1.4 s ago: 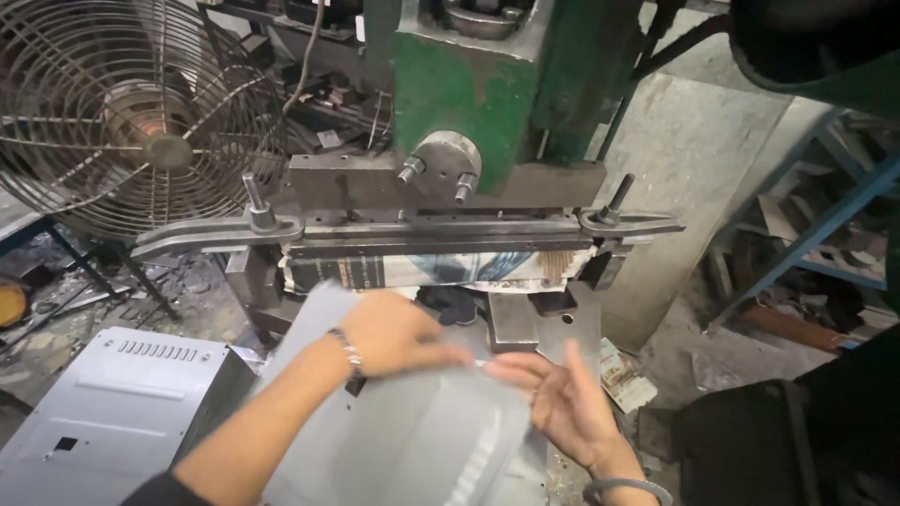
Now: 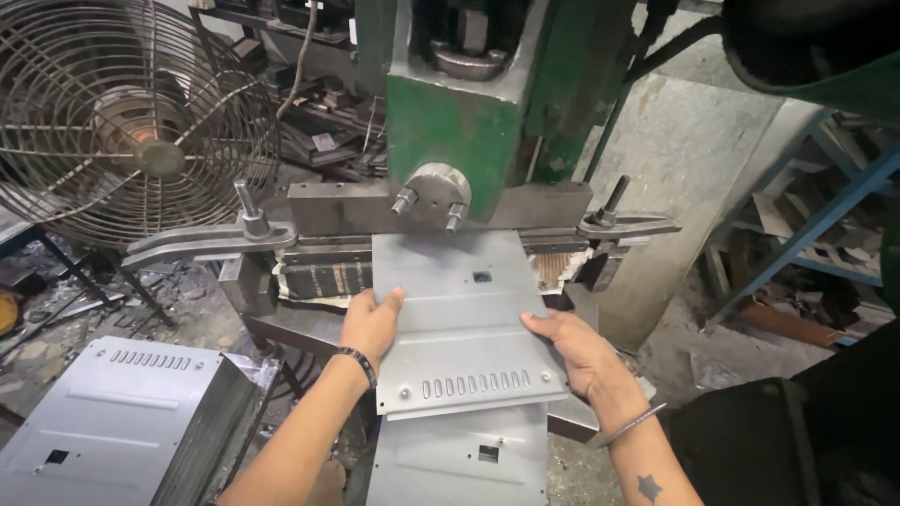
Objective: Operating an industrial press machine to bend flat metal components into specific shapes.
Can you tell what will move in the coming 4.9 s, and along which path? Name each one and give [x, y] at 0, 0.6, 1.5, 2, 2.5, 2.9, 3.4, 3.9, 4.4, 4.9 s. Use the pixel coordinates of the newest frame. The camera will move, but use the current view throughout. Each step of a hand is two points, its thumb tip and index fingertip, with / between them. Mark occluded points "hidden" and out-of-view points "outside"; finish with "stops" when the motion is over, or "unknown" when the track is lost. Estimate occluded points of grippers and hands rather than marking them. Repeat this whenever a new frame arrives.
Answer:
grey louvered sheet metal panel: [461, 319] [461, 416] [463, 467] stops
grey louvered sheet metal panel: [98, 433] [98, 433] [109, 423] [191, 433] [249, 440] [429, 396] [471, 324] [469, 326] [463, 331] [424, 404]
left hand: [399, 292]/[398, 307] [393, 387]/[371, 362] [238, 349]/[214, 348] unknown
right hand: [522, 318]/[511, 323] [533, 431]/[550, 419] [576, 469]/[587, 461] [535, 451]/[530, 442] [270, 473]/[273, 468] [501, 348]/[482, 347] [527, 280]/[515, 292] [526, 279]/[516, 292] [531, 295]/[522, 298] [527, 411]/[502, 412]

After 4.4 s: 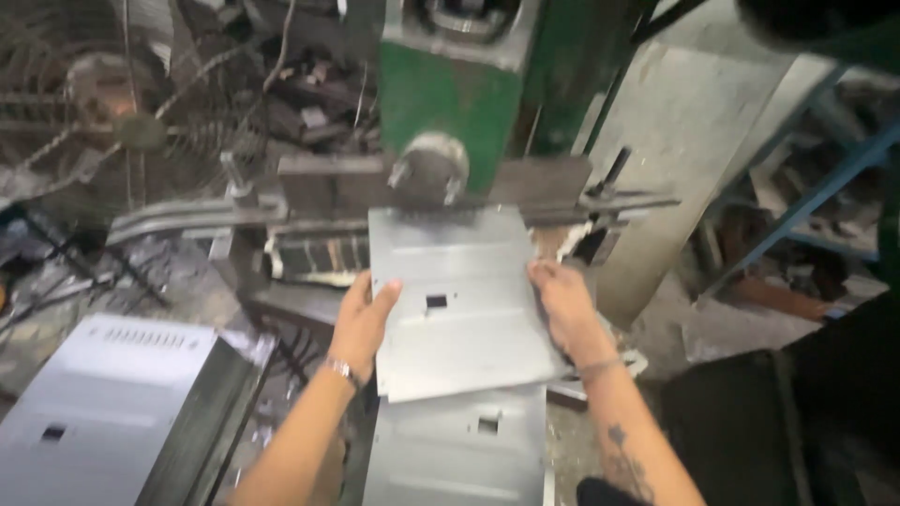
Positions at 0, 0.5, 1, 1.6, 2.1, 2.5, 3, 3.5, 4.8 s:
grey louvered sheet metal panel: [461, 302] [423, 372] [360, 413] [459, 292] [459, 292] [461, 293] [458, 358] [461, 439] [464, 422]
left hand: [396, 285]/[397, 277] [369, 261]/[358, 293] [461, 401]/[423, 352] [394, 268]/[403, 275] [393, 266]/[404, 269] [396, 273]/[392, 276] [386, 356]/[370, 332] [411, 383]/[388, 373] [107, 436]/[29, 453]
right hand: [529, 270]/[520, 273] [526, 383]/[500, 385] [461, 416]/[447, 400] [529, 297]/[513, 306] [526, 297]/[511, 306] [528, 296]/[514, 307] [542, 375]/[547, 368] [518, 414]/[530, 404] [536, 405]/[536, 390]

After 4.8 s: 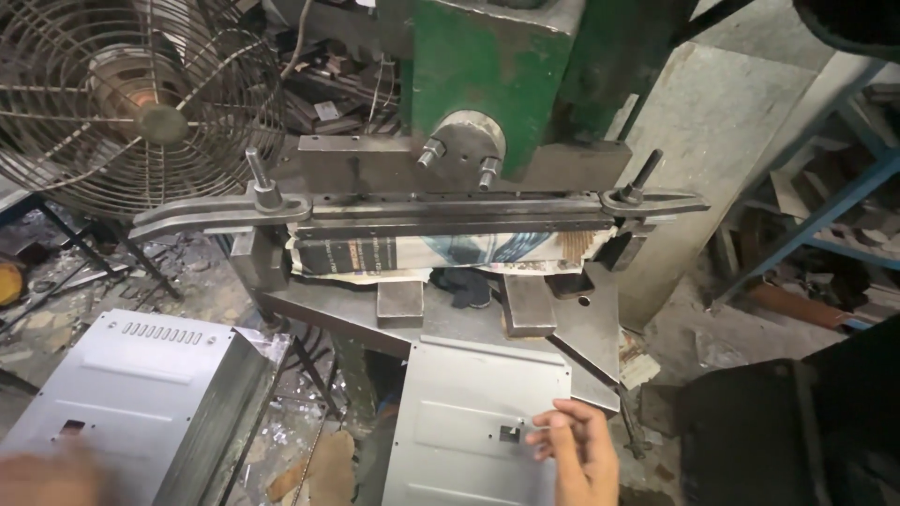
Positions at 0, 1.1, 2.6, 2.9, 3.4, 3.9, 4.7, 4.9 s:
grey louvered sheet metal panel: [112, 410] [341, 426] [490, 308] [454, 367] [415, 402] [485, 306] [486, 307] [478, 332]
left hand: [117, 438]/[40, 453] [311, 464]/[258, 424] [417, 293]/[414, 288] [382, 275]/[381, 304] [498, 379]/[481, 325] [407, 271]/[417, 278] [410, 279]/[404, 278] [409, 307]/[403, 301]
right hand: [556, 423]/[556, 407] [408, 413]/[410, 410] [554, 291]/[549, 294] [569, 343]/[545, 357] [473, 407]/[462, 393] [552, 309]/[536, 316] [554, 309]/[544, 307] [553, 346]/[544, 340]

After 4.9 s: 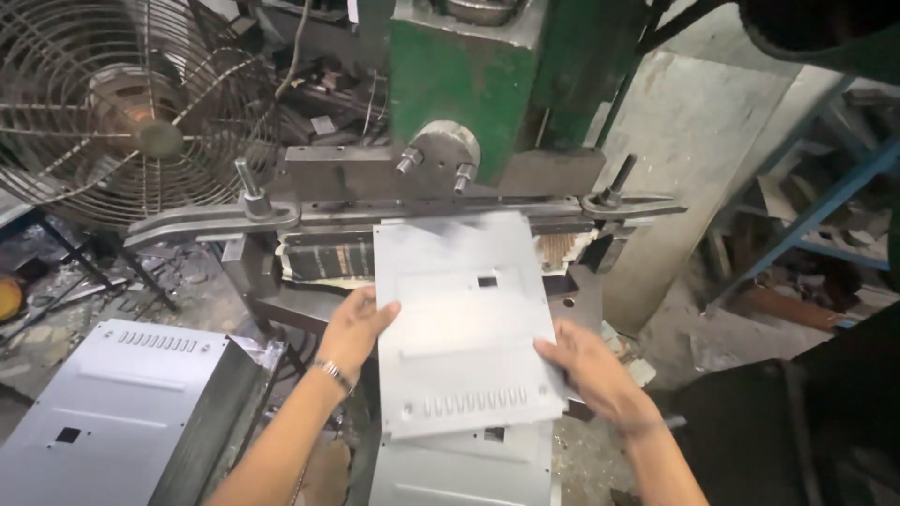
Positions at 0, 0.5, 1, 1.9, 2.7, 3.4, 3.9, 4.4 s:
grey louvered sheet metal panel: [464, 323] [465, 442] [468, 434] [471, 437] [463, 436] stops
grey louvered sheet metal panel: [107, 413] [107, 413] [107, 413] [107, 413] [95, 416] [68, 491] [178, 441] [256, 405]
grey louvered sheet metal panel: hidden hidden hidden hidden hidden [99, 357] [97, 419] [97, 419]
left hand: [400, 302]/[395, 296] [421, 418]/[399, 399] [421, 404]/[393, 386] [387, 372]/[365, 375] [164, 451]/[113, 425] [190, 481]/[133, 473] unknown
right hand: [540, 337]/[532, 332] [526, 451]/[544, 435] [533, 428]/[544, 425] [550, 432]/[557, 432] [514, 406]/[498, 409] [515, 437]/[502, 444] [509, 432]/[498, 440] [471, 362]/[437, 371]

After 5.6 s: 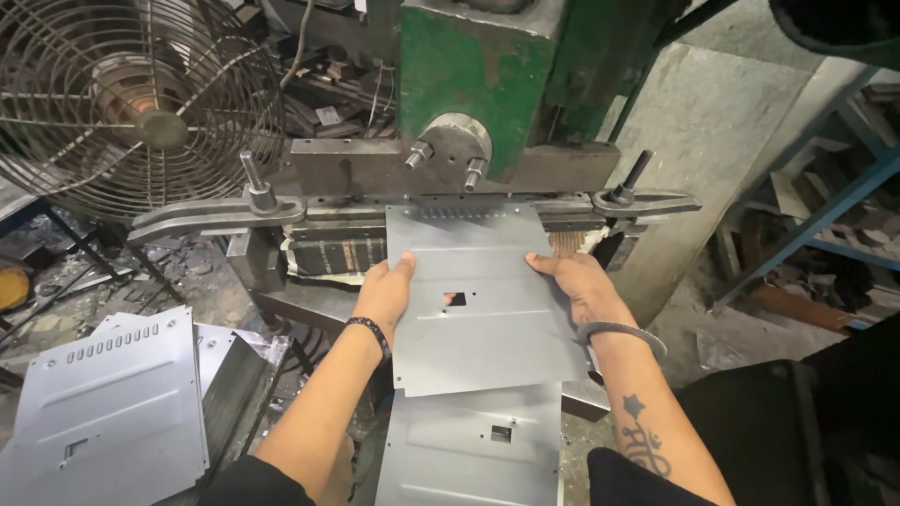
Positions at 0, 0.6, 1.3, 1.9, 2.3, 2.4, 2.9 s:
grey louvered sheet metal panel: [478, 298] [472, 304] [386, 391] [470, 299] [472, 302] [470, 304] [476, 327]
left hand: [411, 253]/[429, 265] [404, 277]/[405, 284] [477, 393]/[458, 344] [404, 270]/[412, 279] [404, 271]/[412, 280] [404, 273]/[412, 281] [407, 307]/[403, 298]
right hand: [530, 257]/[530, 259] [529, 276]/[530, 277] [454, 418]/[443, 406] [539, 310]/[524, 314] [539, 311]/[523, 313] [539, 312]/[523, 313] [555, 335]/[540, 329]

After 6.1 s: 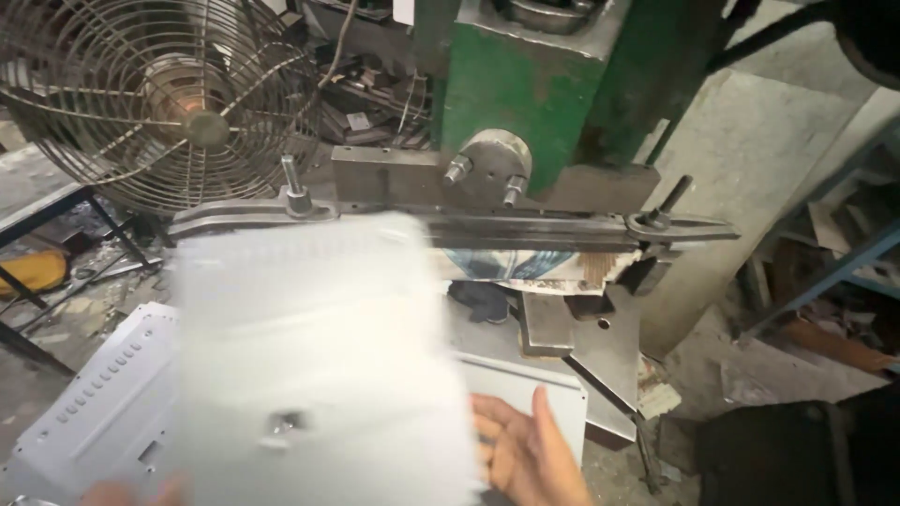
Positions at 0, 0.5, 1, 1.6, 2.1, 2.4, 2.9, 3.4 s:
grey louvered sheet metal panel: [323, 387] [508, 335] [506, 315] [509, 318] [469, 378] [398, 403] [489, 345] [507, 314]
right hand: [530, 397]/[483, 397] [571, 319]/[556, 323] [562, 291]/[556, 298] [561, 296]/[557, 300] [579, 355]/[546, 353] [538, 420]/[497, 412] [555, 369]/[538, 362] [576, 337]/[557, 332]

